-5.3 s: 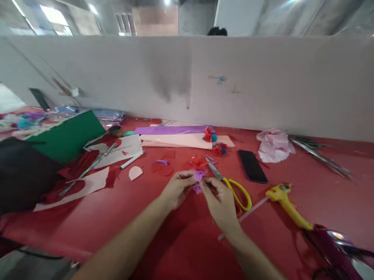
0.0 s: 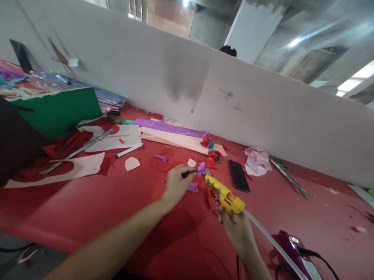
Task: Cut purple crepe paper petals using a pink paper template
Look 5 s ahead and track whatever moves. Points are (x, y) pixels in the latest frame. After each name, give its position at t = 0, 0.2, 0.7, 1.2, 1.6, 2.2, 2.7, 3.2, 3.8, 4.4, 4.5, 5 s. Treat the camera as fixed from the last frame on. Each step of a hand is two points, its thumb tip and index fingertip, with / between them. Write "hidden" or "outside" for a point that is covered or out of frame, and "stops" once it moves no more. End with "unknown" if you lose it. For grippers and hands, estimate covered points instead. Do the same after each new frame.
red paper flower with purple base: (206, 165) (206, 165) (204, 163) (200, 159) (198, 156) (209, 166) (211, 167) (211, 167) (213, 169) (215, 173) (213, 171) (205, 166)
yellow hot glue gun: (227, 197) (228, 197) (260, 207) (259, 203) (261, 205) stops
purple crepe paper petal: (193, 187) (193, 187) (193, 187) (193, 187) (192, 188) (202, 175) (205, 175) (205, 175) (207, 173) (209, 175) (219, 173) (198, 178)
left hand: (192, 174)/(198, 171) (193, 174)/(198, 171) (191, 171)/(196, 169) (191, 169)/(192, 165) (191, 167)/(191, 163) (198, 175)/(203, 171) (198, 176)/(205, 172) (199, 176)/(204, 172) (197, 179)/(206, 175) (198, 181)/(207, 178) (197, 180)/(206, 178) (199, 170)/(197, 175)
right hand: (217, 201)/(215, 198) (218, 201)/(215, 199) (253, 212)/(258, 212) (256, 204)/(253, 194) (195, 187)/(191, 188) (203, 177)/(200, 175) (205, 178)/(203, 178) (209, 178)/(206, 179) (209, 178)/(210, 180) (214, 177)/(216, 182) (222, 177)/(224, 182) (202, 180)/(202, 177)

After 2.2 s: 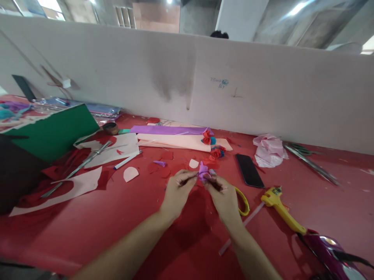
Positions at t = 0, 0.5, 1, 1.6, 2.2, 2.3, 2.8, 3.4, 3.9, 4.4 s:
red paper flower with purple base: (208, 166) (210, 167) (210, 168) (213, 170) (215, 174) (213, 172) (203, 168) (206, 170) stops
purple crepe paper petal: (204, 177) (206, 176) (206, 176) (207, 175) (209, 176) (220, 173) (199, 180) (203, 178) (204, 176) (204, 176)
left hand: (197, 179)/(201, 173) (197, 180)/(204, 174) (197, 180)/(204, 174) (196, 183)/(205, 178) (197, 186)/(207, 181) (196, 184)/(206, 180) (196, 174)/(195, 179) (200, 179)/(197, 183) (202, 181)/(199, 180) (203, 182)/(201, 180)
right hand: (203, 180)/(201, 177) (206, 180)/(204, 181) (210, 180)/(208, 181) (210, 181)/(211, 182) (214, 179)/(218, 184) (223, 178)/(226, 183) (203, 183)/(204, 179) (204, 181)/(207, 180) (206, 181)/(208, 180) (207, 180)/(209, 180)

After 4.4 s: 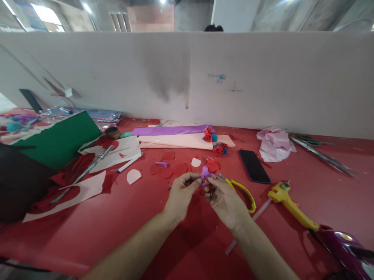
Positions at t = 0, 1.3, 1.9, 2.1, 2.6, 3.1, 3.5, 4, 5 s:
red paper flower with purple base: (210, 169) (212, 170) (215, 175) (218, 174) (214, 169) (209, 165) (205, 166) (204, 167) (209, 169)
yellow hot glue gun: (286, 199) (286, 199) (286, 199) (286, 199) (286, 199) (286, 199) (284, 197) (308, 195) (243, 204)
purple crepe paper petal: (205, 174) (208, 179) (210, 180) (212, 179) (207, 177) (204, 175) (201, 176) (199, 179) hidden
right hand: (209, 178)/(211, 178) (204, 183)/(210, 175) (202, 183)/(210, 178) (208, 180)/(214, 176) (204, 183)/(205, 180) (218, 179)/(217, 179) (295, 219)/(295, 205) (297, 204)/(301, 205) (234, 214)/(233, 214)

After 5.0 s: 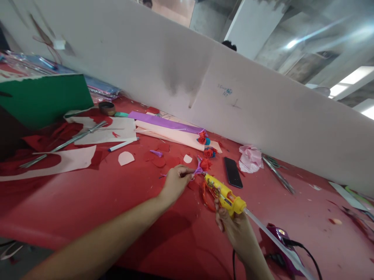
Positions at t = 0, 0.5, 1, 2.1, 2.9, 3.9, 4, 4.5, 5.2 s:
red paper flower with purple base: (203, 166) (203, 166) (203, 165) (195, 152) (203, 162) (204, 163) (202, 160) (204, 161) (200, 153)
yellow hot glue gun: (226, 197) (223, 195) (225, 196) (251, 202) stops
purple crepe paper petal: hidden hidden hidden (188, 177) (197, 171) (199, 168) (192, 172) (196, 169) (196, 170)
left hand: (194, 175)/(197, 173) (193, 175)/(197, 171) (194, 174)/(196, 171) (190, 165)/(187, 162) (198, 176)/(195, 172) (197, 173)/(196, 172) (196, 172)/(193, 170) (200, 175)/(196, 173) (195, 167)/(191, 164)
right hand: (218, 204)/(215, 205) (216, 201)/(214, 205) (217, 203)/(214, 208) (192, 178)/(188, 175) (202, 172)/(200, 173) (202, 170)/(213, 171) (196, 175)/(204, 174) (199, 171)/(200, 173) (200, 172)/(198, 171)

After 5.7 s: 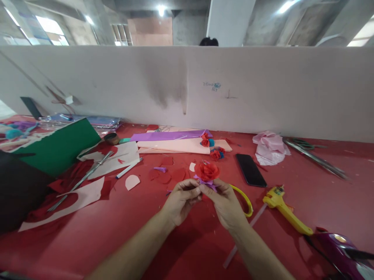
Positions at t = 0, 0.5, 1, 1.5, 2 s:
red paper flower with purple base: (206, 173) (202, 174) (186, 160) (183, 175) (183, 144)
purple crepe paper petal: (209, 185) (208, 188) (207, 182) (209, 180) (196, 193)
left hand: (202, 190)/(198, 187) (203, 188)/(201, 183) (191, 176)/(186, 176) (191, 175)/(187, 174) (187, 155)/(186, 157)
right hand: (201, 186)/(199, 180) (198, 187)/(196, 181) (199, 182)/(199, 184) (201, 180)/(204, 191) (200, 194)/(188, 190)

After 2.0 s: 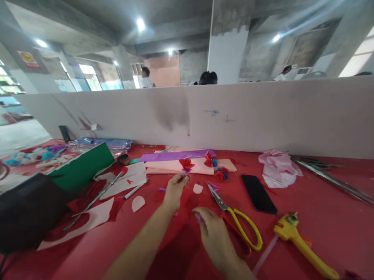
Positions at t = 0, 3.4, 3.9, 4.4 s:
red paper flower with purple base: (186, 166) (194, 181) stops
purple crepe paper petal: (199, 218) (194, 227) (195, 230) hidden
right hand: (203, 219)/(191, 214) (201, 229)/(187, 223) (198, 227)/(188, 221) (193, 221)/(189, 225)

